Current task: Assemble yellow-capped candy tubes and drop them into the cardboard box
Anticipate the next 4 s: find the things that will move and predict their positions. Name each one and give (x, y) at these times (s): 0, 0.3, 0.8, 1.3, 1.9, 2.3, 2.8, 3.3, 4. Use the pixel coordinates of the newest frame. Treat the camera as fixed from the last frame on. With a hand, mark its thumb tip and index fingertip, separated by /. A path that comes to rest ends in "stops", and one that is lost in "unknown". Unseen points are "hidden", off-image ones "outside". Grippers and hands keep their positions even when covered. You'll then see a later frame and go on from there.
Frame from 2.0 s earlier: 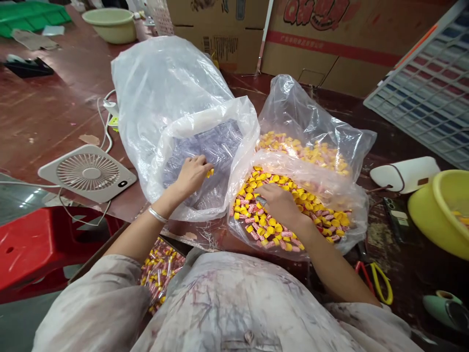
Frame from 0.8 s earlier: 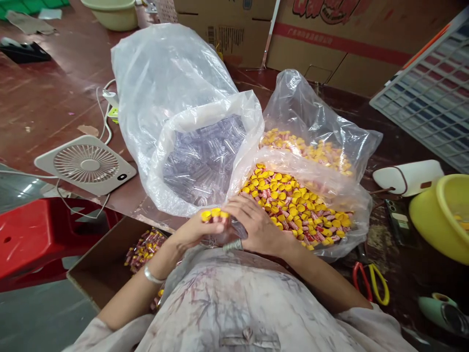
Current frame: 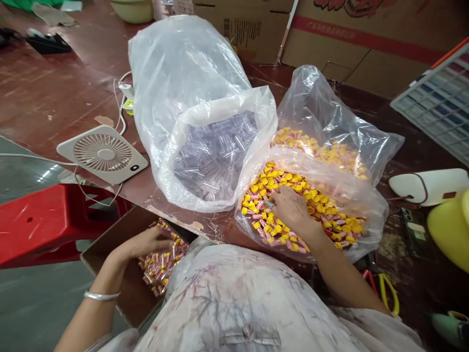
clear plastic tube: hidden hidden (233, 191) (248, 208) (254, 207) hidden hidden hidden hidden
yellow-capped pink candy: hidden hidden (255, 197) (256, 199) (255, 195) (235, 190) (209, 194) (237, 228) (238, 199)
right hand: (279, 203)/(272, 202) (279, 203)/(272, 202) (263, 203)/(262, 195) (271, 197)/(265, 190) (255, 210)/(252, 187) (263, 206)/(257, 181) (273, 197)/(263, 197) (261, 190)/(260, 184) (254, 210)/(250, 187)

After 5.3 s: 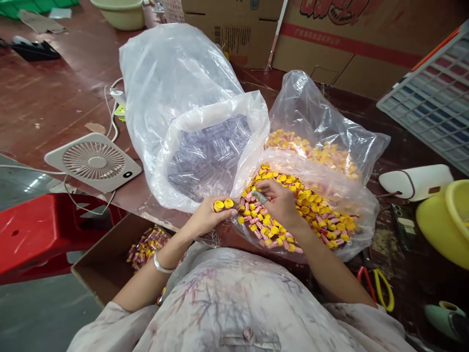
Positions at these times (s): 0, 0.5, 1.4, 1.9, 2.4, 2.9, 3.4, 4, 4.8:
yellow-capped candy tube: hidden hidden hidden hidden (239, 203) (236, 202) (195, 178) (223, 204) hidden
left hand: (240, 211)/(237, 210) (247, 209)/(244, 208) (163, 252)/(153, 255) (185, 193)/(187, 197) (241, 216)/(242, 212) (245, 208)/(243, 206) (194, 177)/(197, 175) (244, 209)/(245, 205) (190, 189)/(195, 192)
right hand: (255, 196)/(253, 192) (249, 215)/(241, 195) (249, 226)/(242, 225) (257, 210)/(251, 212) (247, 205)/(242, 194) (245, 215)/(236, 195) (266, 206)/(251, 199) (253, 202)/(247, 192) (263, 199)/(252, 195)

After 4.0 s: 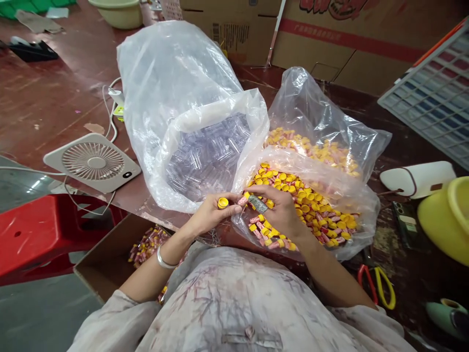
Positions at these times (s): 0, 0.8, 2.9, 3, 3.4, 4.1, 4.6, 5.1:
clear plastic tube: hidden hidden hidden hidden hidden hidden (233, 205) (241, 218)
left hand: (244, 208)/(245, 204) (190, 188)/(195, 191) unknown
right hand: (254, 201)/(247, 191) (264, 198)/(252, 194) (259, 206)/(252, 205) (259, 205)/(251, 203) (266, 209)/(250, 203) (252, 192)/(249, 185) (252, 196)/(247, 188) (239, 223)/(237, 198)

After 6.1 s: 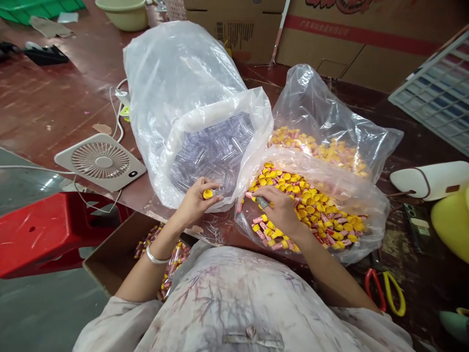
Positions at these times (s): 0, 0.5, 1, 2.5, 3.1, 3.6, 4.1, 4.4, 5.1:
yellow-capped pink candy: (207, 195) (215, 198) (229, 209) (221, 200) hidden hidden hidden hidden hidden
clear plastic tube: hidden (229, 195) (246, 216) hidden hidden hidden hidden hidden hidden
yellow-capped pink candy: (251, 196) (250, 201) (247, 203) (231, 198) hidden hidden hidden hidden hidden
yellow-capped candy tube: hidden hidden hidden hidden hidden hidden hidden (250, 195) (247, 211)
left hand: (224, 197)/(223, 189) (237, 199)/(234, 195) (250, 212)/(251, 213) (244, 207)/(241, 205) unknown
right hand: (261, 201)/(248, 198) (262, 205)/(255, 202) (253, 213)/(244, 201) (244, 214)/(235, 193) (280, 226)/(265, 219) (267, 211)/(256, 211) (273, 196)/(263, 194) (258, 194)/(252, 192) (247, 220)/(240, 200)

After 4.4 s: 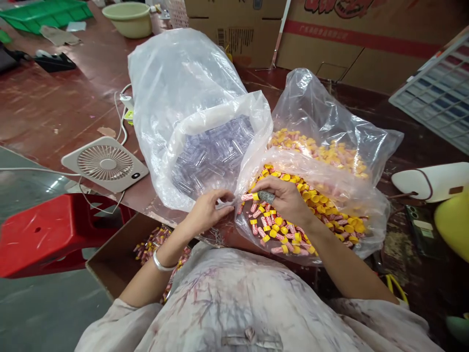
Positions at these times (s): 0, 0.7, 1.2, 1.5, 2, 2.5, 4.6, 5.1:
yellow-capped candy tube: (250, 197) (246, 212) (223, 187) (217, 192) (230, 197) (222, 171) hidden hidden
yellow-capped candy tube: hidden hidden hidden (252, 193) (244, 200) hidden hidden hidden
left hand: (232, 205)/(233, 199) (254, 222)/(251, 214) (227, 192)/(222, 191) (230, 197)/(229, 193) (246, 203)/(244, 206) (218, 177)/(222, 174) unknown
right hand: (258, 195)/(252, 194) (247, 221)/(240, 201) (260, 202)/(255, 201) (256, 195)/(253, 195) (246, 210)/(238, 189) (279, 198)/(266, 191) (271, 213)/(267, 211) (262, 212)/(260, 213)

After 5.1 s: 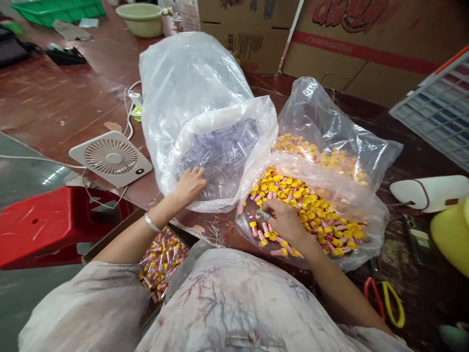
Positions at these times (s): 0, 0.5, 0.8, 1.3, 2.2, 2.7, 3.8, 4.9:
clear plastic tube: hidden (239, 203) (250, 204) (249, 214) hidden hidden hidden hidden
yellow-capped pink candy: hidden (256, 194) (256, 197) (249, 202) (229, 195) (237, 200) (215, 177) (223, 202)
yellow-capped candy tube: hidden hidden hidden hidden (267, 184) (252, 198) (221, 178) (233, 198)
left hand: (203, 181)/(206, 186) (240, 211)/(236, 199) (256, 218)/(257, 210) (256, 213)/(256, 206) (242, 199)/(242, 195) (254, 204)/(253, 208) (227, 185)/(224, 181) (248, 207)/(247, 201)
right hand: (264, 213)/(263, 214) (260, 197)/(261, 186) (260, 202)/(258, 194) (251, 212)/(244, 194) (267, 193)/(269, 182) (252, 212)/(248, 188) (261, 218)/(255, 216) (240, 216)/(247, 190)

